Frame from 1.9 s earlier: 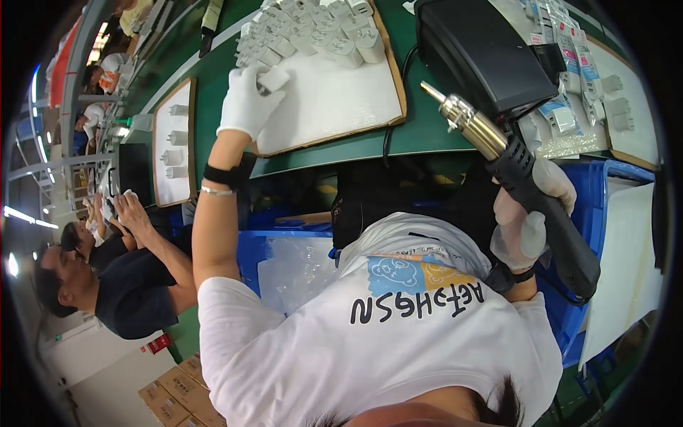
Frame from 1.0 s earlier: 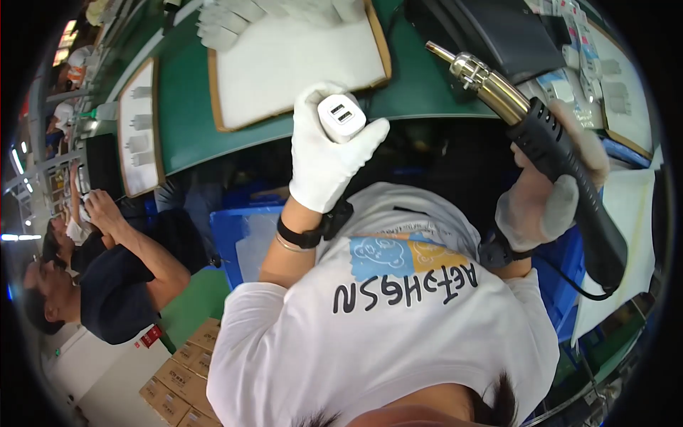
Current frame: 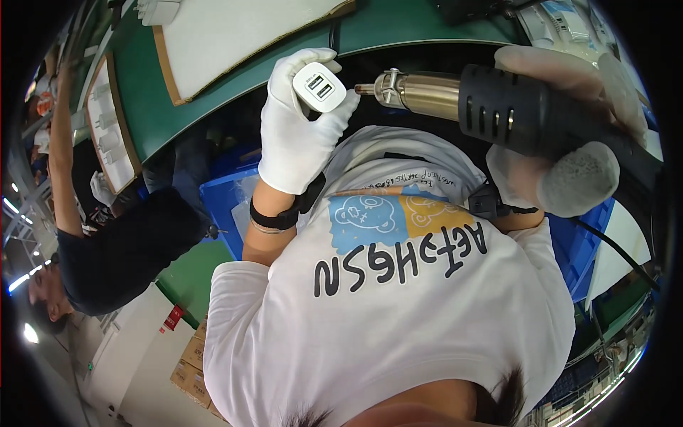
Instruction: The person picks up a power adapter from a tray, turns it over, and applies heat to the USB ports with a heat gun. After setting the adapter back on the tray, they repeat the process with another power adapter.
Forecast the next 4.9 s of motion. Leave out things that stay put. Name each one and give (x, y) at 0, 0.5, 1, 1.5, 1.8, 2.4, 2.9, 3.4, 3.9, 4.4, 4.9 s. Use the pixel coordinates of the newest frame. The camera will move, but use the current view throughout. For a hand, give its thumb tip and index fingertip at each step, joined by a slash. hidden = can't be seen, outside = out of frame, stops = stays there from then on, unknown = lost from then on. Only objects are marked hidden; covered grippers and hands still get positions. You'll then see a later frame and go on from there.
black heat gun with metal nozzle: (523, 112) (500, 104) (486, 102) (473, 94) (475, 117) (473, 117) (475, 116) (471, 134) (477, 124) (490, 116) (484, 100)
left hand: (355, 100)/(326, 58) (352, 101)/(327, 60) (346, 102)/(327, 62) (340, 106)/(326, 56) (340, 107)/(325, 54) (343, 106)/(328, 56) (342, 104)/(327, 57) (344, 102)/(325, 58) (348, 102)/(327, 56) (349, 105)/(326, 54) (348, 108)/(335, 56)
right hand: (610, 187)/(534, 59) (583, 172)/(501, 45) (543, 162)/(486, 29) (464, 161)/(455, 21) (456, 172)/(445, 30) (471, 153)/(449, 43) (460, 162)/(426, 48) (468, 167)/(440, 51) (432, 166)/(415, 53) (501, 169)/(472, 72) (490, 162)/(474, 58)

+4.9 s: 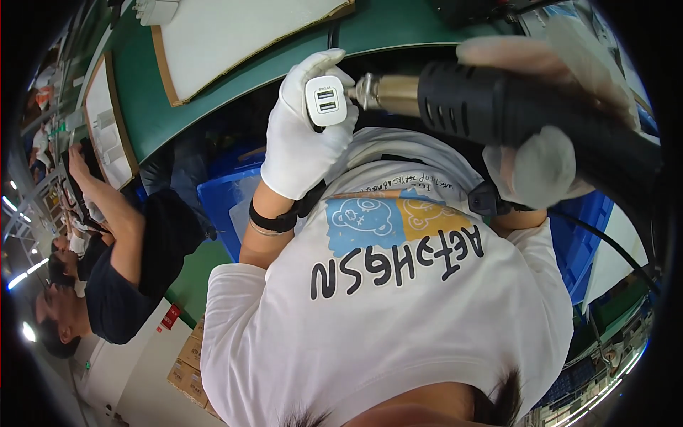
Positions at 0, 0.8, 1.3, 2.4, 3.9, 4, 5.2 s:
black heat gun with metal nozzle: (493, 105) (541, 130) (524, 142) (516, 134) (517, 180) (515, 182) (538, 163)
left hand: (350, 110)/(337, 56) (369, 116)/(343, 53) (376, 98)/(338, 63) (359, 94)/(336, 66) (366, 91)/(325, 65) (366, 91)/(325, 64) (371, 103)/(339, 75)
right hand: (498, 169)/(483, 61) (529, 214)/(529, 70) (528, 212)/(522, 83) (521, 221)/(514, 92) (517, 236)/(508, 104) (516, 232)/(508, 100) (542, 244)/(533, 98)

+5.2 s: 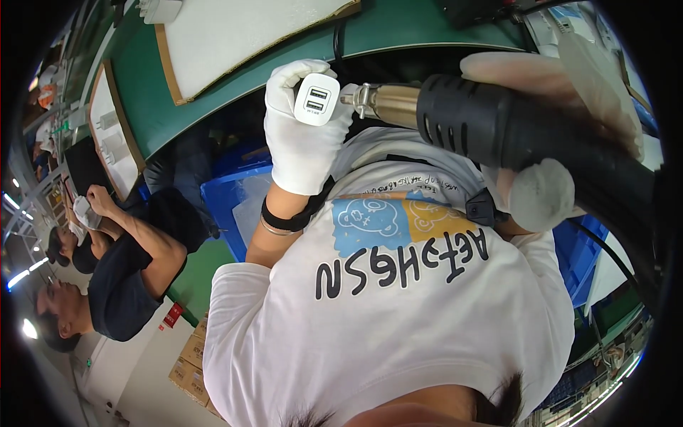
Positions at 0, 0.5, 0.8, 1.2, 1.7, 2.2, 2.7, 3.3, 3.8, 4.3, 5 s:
black heat gun with metal nozzle: (494, 123) (540, 105) (534, 112) (520, 103) (433, 111) (494, 76) (471, 58) (529, 111) (474, 98) (524, 46) (535, 56)
white dual-USB power adapter: (317, 99) (311, 101) (299, 105) (306, 128) (317, 144) (313, 126) (306, 109) (289, 95) (287, 101) (241, 97) (235, 92)
left hand: (352, 93)/(320, 69) (356, 95)/(315, 67) (351, 98)/(306, 66) (359, 103)/(315, 70) (380, 110)/(340, 78) (364, 97)/(324, 73) (360, 92)/(322, 68) (332, 88)/(312, 68) (338, 97)/(304, 72) (272, 87)/(272, 65) (275, 79)/(261, 48)
right hand: (508, 197)/(487, 68) (580, 201)/(549, 74) (576, 164)/(568, 74) (491, 154)/(533, 55) (418, 175)/(423, 113) (457, 157)/(484, 71) (472, 128)/(485, 42) (568, 163)/(507, 44) (577, 144)/(503, 32) (603, 128)/(565, 42) (604, 148)/(572, 48)

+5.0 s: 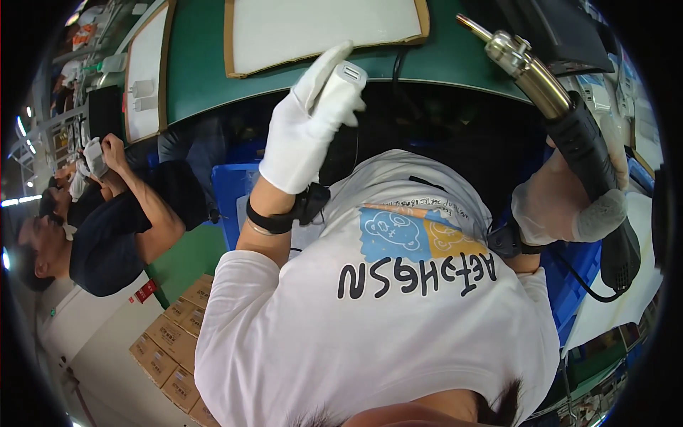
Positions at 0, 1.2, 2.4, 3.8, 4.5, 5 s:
black heat gun with metal nozzle: (578, 139) (570, 149) (585, 148) (535, 169) (525, 161) (524, 166)
white dual-USB power adapter: (344, 88) hidden (145, 46) hidden hidden hidden
white dual-USB power adapter: hidden hidden (322, 16) (374, 107) (368, 105) (368, 104)
left hand: (361, 88)/(344, 52) (158, 23)/(150, 11) (348, 44)/outside (387, 127)/(378, 78) stops
right hand: (613, 222)/(608, 139) (599, 203)/(591, 137) (608, 209)/(612, 143) (560, 220)/(577, 143) (541, 215)/(564, 132) (532, 215)/(561, 141)

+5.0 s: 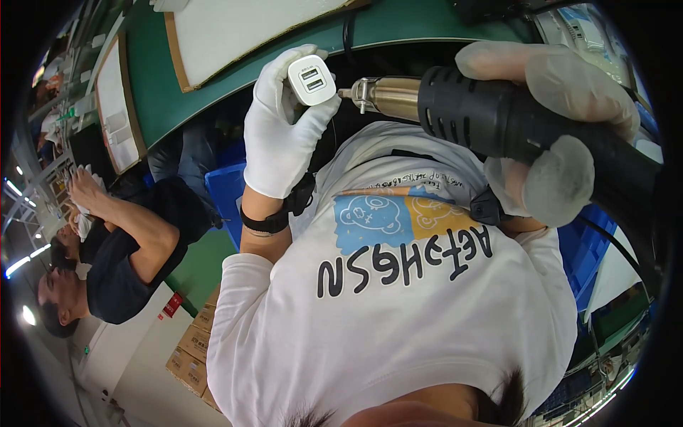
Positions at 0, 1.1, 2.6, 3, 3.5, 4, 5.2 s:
black heat gun with metal nozzle: (491, 115) (477, 95) (479, 113) (484, 107) (484, 141) (489, 126) (486, 98)
left hand: (338, 104)/(310, 51) (330, 99)/(301, 52) (343, 100)/(311, 67) (344, 100)/(311, 69) (344, 95)/(313, 67) (343, 89)/(324, 60) unknown
right hand: (515, 185)/(540, 70) (487, 174)/(534, 35) (513, 222)/(529, 88) (513, 215)/(538, 86) (533, 240)/(521, 101) (539, 205)/(563, 55) (510, 165)/(545, 60)

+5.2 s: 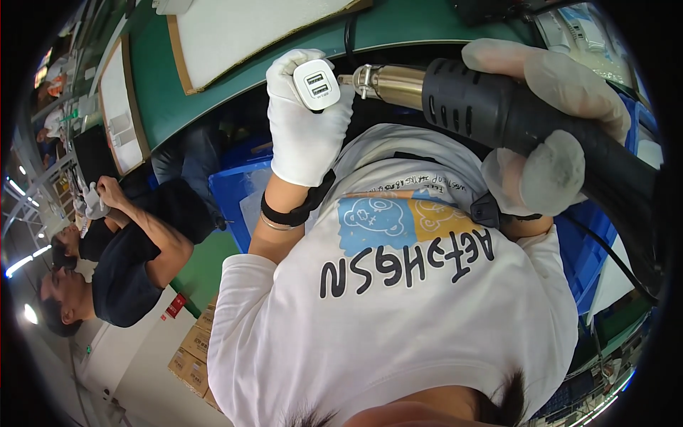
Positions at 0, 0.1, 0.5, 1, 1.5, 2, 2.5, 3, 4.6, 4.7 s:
black heat gun with metal nozzle: (495, 109) (493, 124) (500, 125) (488, 137) (493, 135) (544, 115) (536, 118) (560, 121) (588, 133) (583, 132)
white dual-USB power adapter: (318, 86) (317, 86) (319, 85) (318, 80) (330, 81) (311, 78) (331, 74) (166, 75) hidden hidden
right hand: (517, 174)/(553, 72) (524, 190)/(549, 83) (532, 194)/(549, 87) (499, 236)/(539, 87) (563, 249)/(562, 102) (616, 213)/(590, 85) (620, 219)/(583, 87) (627, 194)/(588, 89) (640, 212)/(627, 114) (642, 209)/(626, 108)

